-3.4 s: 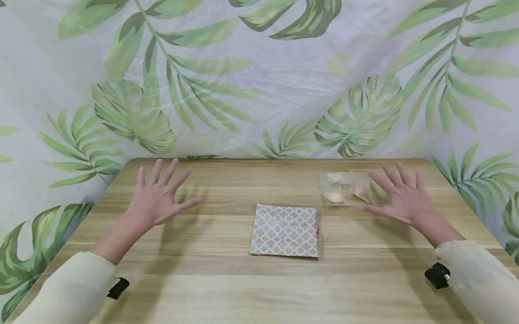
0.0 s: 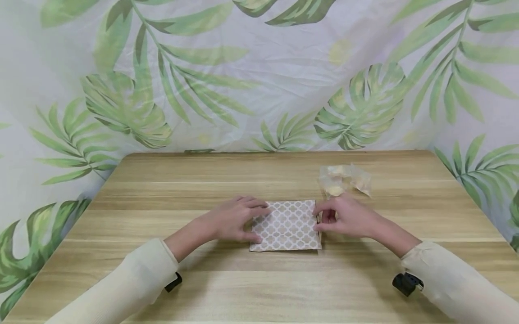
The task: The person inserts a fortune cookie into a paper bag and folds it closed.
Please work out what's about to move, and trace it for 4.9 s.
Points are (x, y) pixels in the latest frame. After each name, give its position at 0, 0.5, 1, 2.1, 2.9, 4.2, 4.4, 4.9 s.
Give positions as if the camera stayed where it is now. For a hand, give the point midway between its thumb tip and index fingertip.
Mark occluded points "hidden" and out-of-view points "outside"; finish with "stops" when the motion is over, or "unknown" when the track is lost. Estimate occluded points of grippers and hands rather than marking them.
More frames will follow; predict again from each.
patterned paper bag: (285, 225) (282, 225) (279, 224) (275, 223) stops
right hand: (304, 223) (305, 224) (302, 223) (295, 221) (294, 215) (294, 213) stops

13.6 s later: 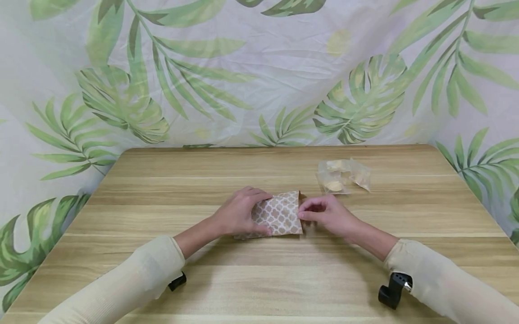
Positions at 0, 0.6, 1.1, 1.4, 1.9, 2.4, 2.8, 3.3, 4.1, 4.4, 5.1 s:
right hand: (288, 215) (288, 213) (292, 212) (294, 215) (294, 218) (293, 215) (295, 210) (308, 196) (328, 182) (336, 176) (347, 172)

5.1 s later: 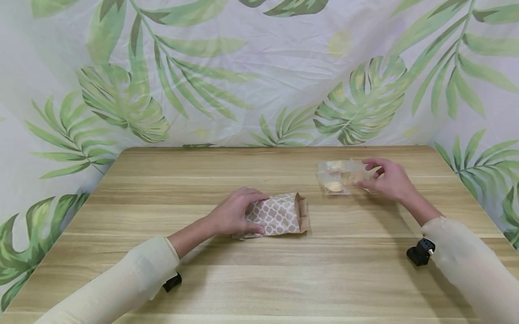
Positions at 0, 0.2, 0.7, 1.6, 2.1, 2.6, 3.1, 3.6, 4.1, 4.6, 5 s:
fortune cookie in clear wrapper: (360, 176) (360, 176) (361, 176) (361, 176) (360, 176) (361, 175) (363, 173) (355, 174) (350, 177) (341, 185) (334, 192)
right hand: (347, 172) (349, 173) (351, 175) (349, 176) (349, 175) (350, 176) (350, 174) (344, 175) (338, 178) (330, 185) (323, 194)

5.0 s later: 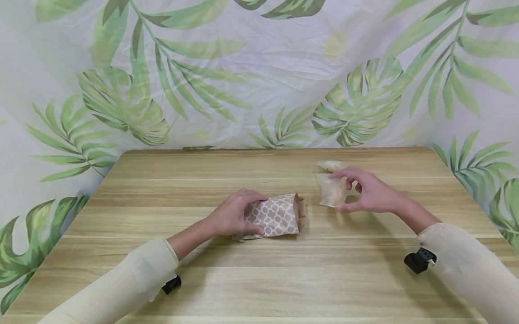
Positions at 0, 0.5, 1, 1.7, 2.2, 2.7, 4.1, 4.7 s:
fortune cookie in clear wrapper: (333, 192) (327, 197) (323, 202) (314, 205) (313, 208) (309, 211) (303, 212) (299, 211)
right hand: (322, 194) (316, 199) (313, 204) (305, 207) (302, 208) (300, 210) (298, 211) (292, 212)

